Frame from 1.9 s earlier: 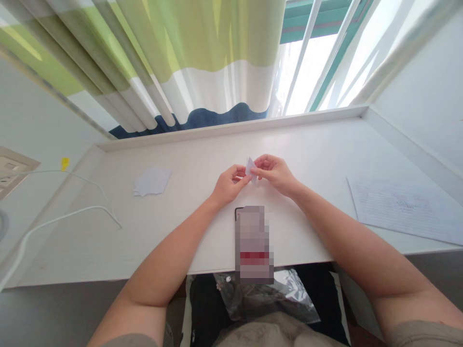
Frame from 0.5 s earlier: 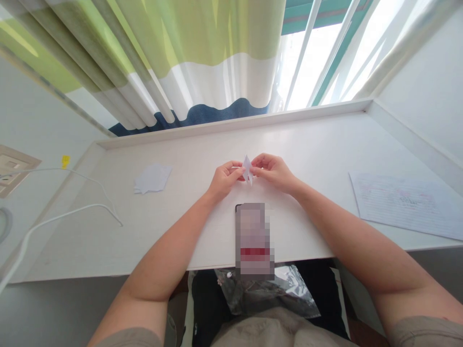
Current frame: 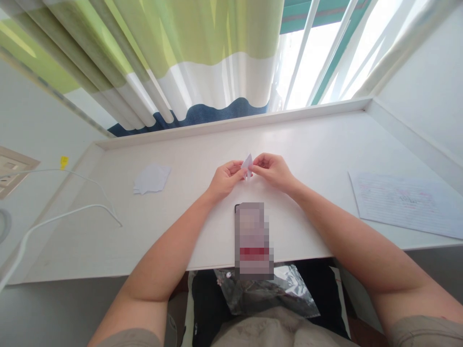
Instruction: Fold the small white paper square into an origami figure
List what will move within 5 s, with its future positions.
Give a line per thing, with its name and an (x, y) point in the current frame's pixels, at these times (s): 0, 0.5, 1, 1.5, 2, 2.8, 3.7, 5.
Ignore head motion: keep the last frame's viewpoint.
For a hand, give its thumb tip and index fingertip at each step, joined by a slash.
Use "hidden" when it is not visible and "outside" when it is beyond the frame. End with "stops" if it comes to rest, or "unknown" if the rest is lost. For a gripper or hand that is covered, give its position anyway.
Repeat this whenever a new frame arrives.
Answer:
small folded white origami paper: (248, 167) (244, 175) (247, 177) (248, 175) (247, 175) (246, 175) (248, 175) (251, 177)
left hand: (251, 169)/(249, 166) (247, 176)/(246, 171) (244, 180)/(245, 183) (244, 177)/(244, 182) (244, 178)/(244, 178) (243, 176)/(245, 172) (243, 175)/(246, 173) (246, 178)/(248, 174)
right hand: (245, 167)/(253, 170) (248, 179)/(243, 182) (248, 182)/(245, 185) (247, 177)/(250, 181) (248, 177)/(251, 180) (248, 176)/(251, 177) (252, 176)/(250, 174) (256, 178)/(253, 179)

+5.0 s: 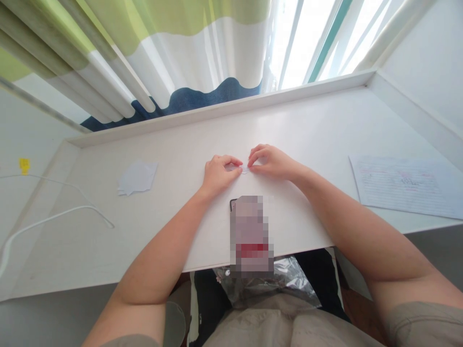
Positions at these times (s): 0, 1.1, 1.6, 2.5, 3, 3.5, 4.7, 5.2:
left hand: (240, 170)/(242, 166) (239, 168)/(242, 166) (232, 162)/(233, 162) (238, 174)/(240, 170) (238, 174)/(240, 177) (237, 170)/(241, 174) (238, 170)/(239, 172) (237, 169)/(239, 170)
right hand: (251, 169)/(247, 171) (246, 167)/(248, 166) (247, 172)/(242, 172) (246, 172)/(240, 176) (242, 173)/(242, 179) (243, 170)/(242, 176) (242, 170)/(242, 174) (242, 169)/(243, 172)

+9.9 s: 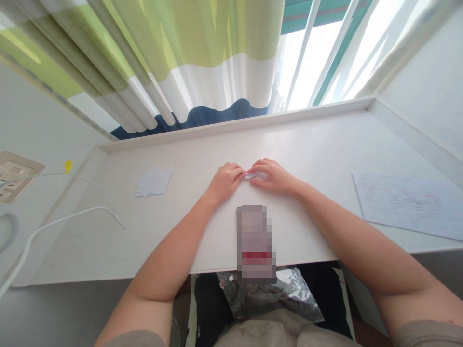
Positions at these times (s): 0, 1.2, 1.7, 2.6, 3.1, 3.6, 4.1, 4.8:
right hand: (251, 181)/(246, 176) (253, 171)/(251, 163) (253, 175)/(250, 175) (251, 180)/(250, 183) (250, 177)/(251, 181) (250, 176)/(252, 178) (252, 176)/(253, 179) (256, 173)/(251, 173)

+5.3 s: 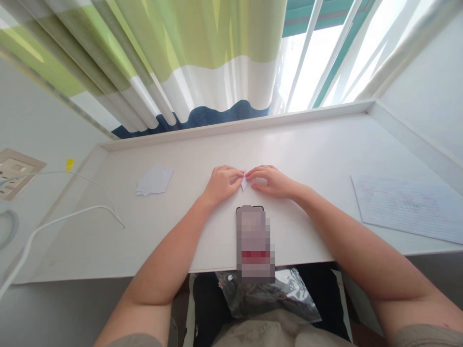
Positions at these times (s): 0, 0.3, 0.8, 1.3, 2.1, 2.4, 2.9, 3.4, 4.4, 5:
left hand: (241, 179)/(247, 179) (247, 190)/(249, 183) (240, 184)/(247, 185) (246, 184)/(247, 188) (244, 181)/(247, 181) (244, 181)/(246, 178) (244, 181)/(248, 177) (244, 180)/(246, 178) (243, 183)/(247, 177) (239, 178)/(240, 171)
right hand: (253, 186)/(243, 185) (252, 182)/(247, 184) (253, 184)/(244, 187) (249, 185)/(247, 189) (250, 180)/(251, 184) (251, 180)/(251, 183) (251, 181)/(248, 179) (258, 183)/(249, 176) (252, 180)/(247, 180) (251, 180)/(249, 184)

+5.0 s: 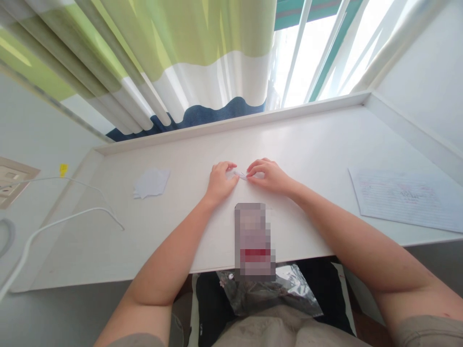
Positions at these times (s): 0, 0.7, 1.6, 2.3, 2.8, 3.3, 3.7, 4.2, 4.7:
left hand: (236, 176)/(237, 170) (243, 178)/(242, 172) (248, 171)/(243, 169) (248, 171)/(244, 176) (250, 172)/(244, 177) (249, 172)/(247, 174) (249, 171)/(245, 173) (245, 166)/(240, 172) (250, 173)/(244, 174)
right hand: (248, 178)/(246, 182) (244, 178)/(243, 172) (243, 172)/(249, 171) (243, 172)/(248, 172) (242, 172)/(248, 172) (244, 168)/(249, 170) (244, 168)/(252, 167) (242, 175)/(244, 170) (243, 168)/(248, 169)

